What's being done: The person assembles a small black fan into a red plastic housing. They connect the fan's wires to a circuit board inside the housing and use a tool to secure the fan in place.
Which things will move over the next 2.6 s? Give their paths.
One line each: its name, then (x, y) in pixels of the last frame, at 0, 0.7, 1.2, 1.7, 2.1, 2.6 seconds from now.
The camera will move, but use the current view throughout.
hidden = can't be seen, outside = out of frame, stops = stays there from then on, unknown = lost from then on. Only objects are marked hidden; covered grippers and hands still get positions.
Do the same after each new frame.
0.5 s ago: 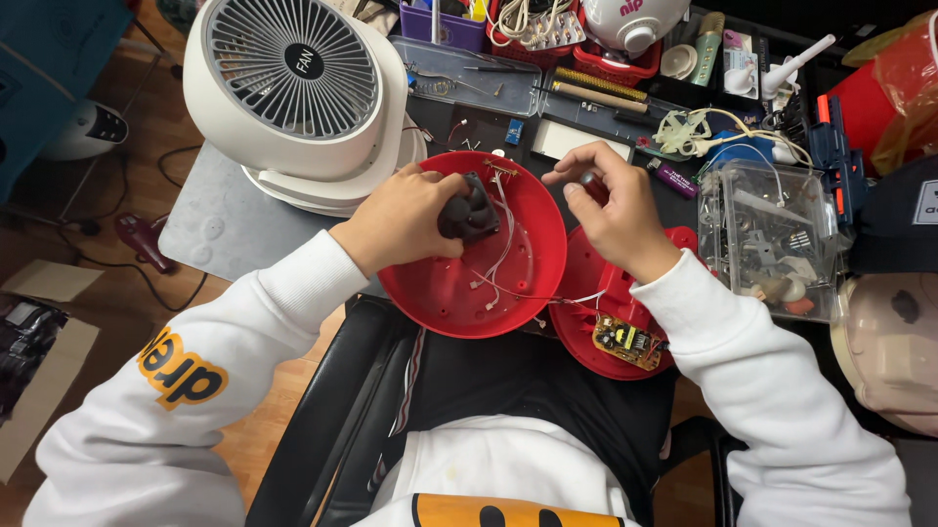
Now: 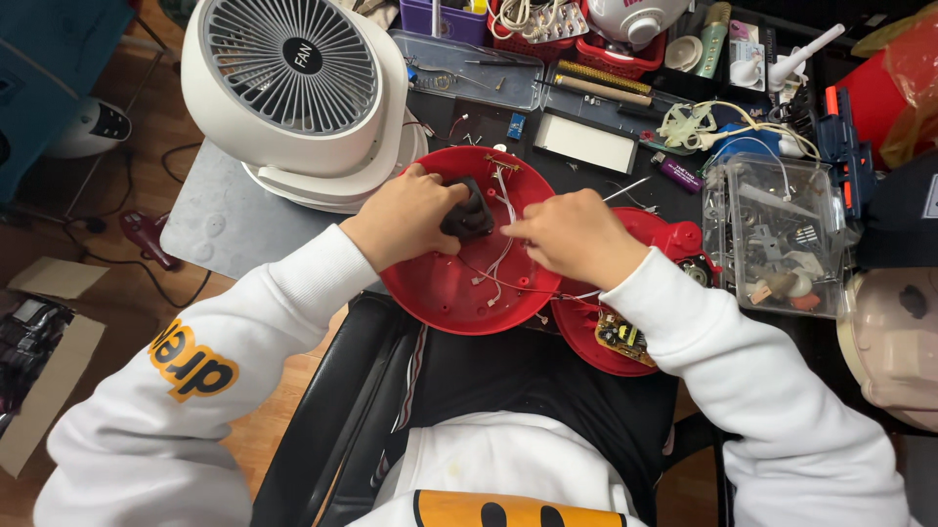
screwdriver with red and black handle: (611, 198) (586, 193) (579, 194) stops

